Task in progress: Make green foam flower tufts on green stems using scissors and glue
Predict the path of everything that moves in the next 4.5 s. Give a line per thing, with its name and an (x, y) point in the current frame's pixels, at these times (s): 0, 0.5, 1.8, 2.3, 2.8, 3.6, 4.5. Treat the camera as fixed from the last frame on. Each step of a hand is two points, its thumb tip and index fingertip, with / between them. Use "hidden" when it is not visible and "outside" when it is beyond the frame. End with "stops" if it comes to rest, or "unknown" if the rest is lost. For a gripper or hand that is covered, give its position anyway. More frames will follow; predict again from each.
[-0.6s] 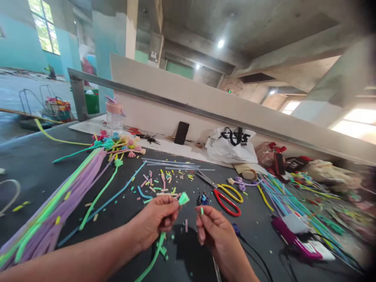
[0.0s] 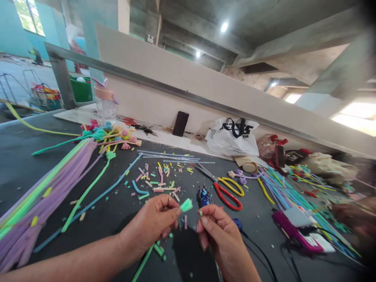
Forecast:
green flower tuft on green stem: (159, 235) (161, 239) (161, 237) (165, 248) (161, 221) stops
blue hot glue gun: (204, 199) (204, 199) (207, 208) (252, 217) (214, 239) (203, 237) (214, 235)
small green foam piece: (200, 213) (201, 217) (189, 239) stops
left hand: (182, 208)/(178, 213) (188, 219)/(183, 220) (182, 209)/(174, 215) (185, 217)/(189, 234) (175, 197)/(171, 204) stops
right hand: (201, 214)/(199, 215) (201, 218)/(203, 219) (227, 225)/(215, 199) (229, 220)/(227, 211) (204, 240)/(205, 236) (198, 242)/(202, 242) (202, 235)/(202, 235)

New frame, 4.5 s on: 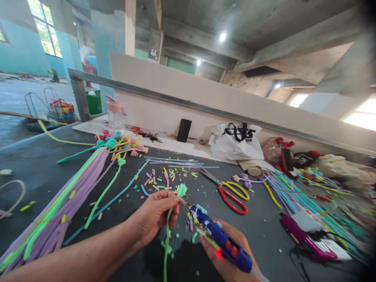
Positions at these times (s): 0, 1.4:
green flower tuft on green stem: (168, 222) (156, 224)
blue hot glue gun: (217, 234) (225, 219)
left hand: (180, 198)/(177, 206) (174, 190)/(171, 197)
right hand: (206, 234)/(206, 235) (190, 231)/(185, 236)

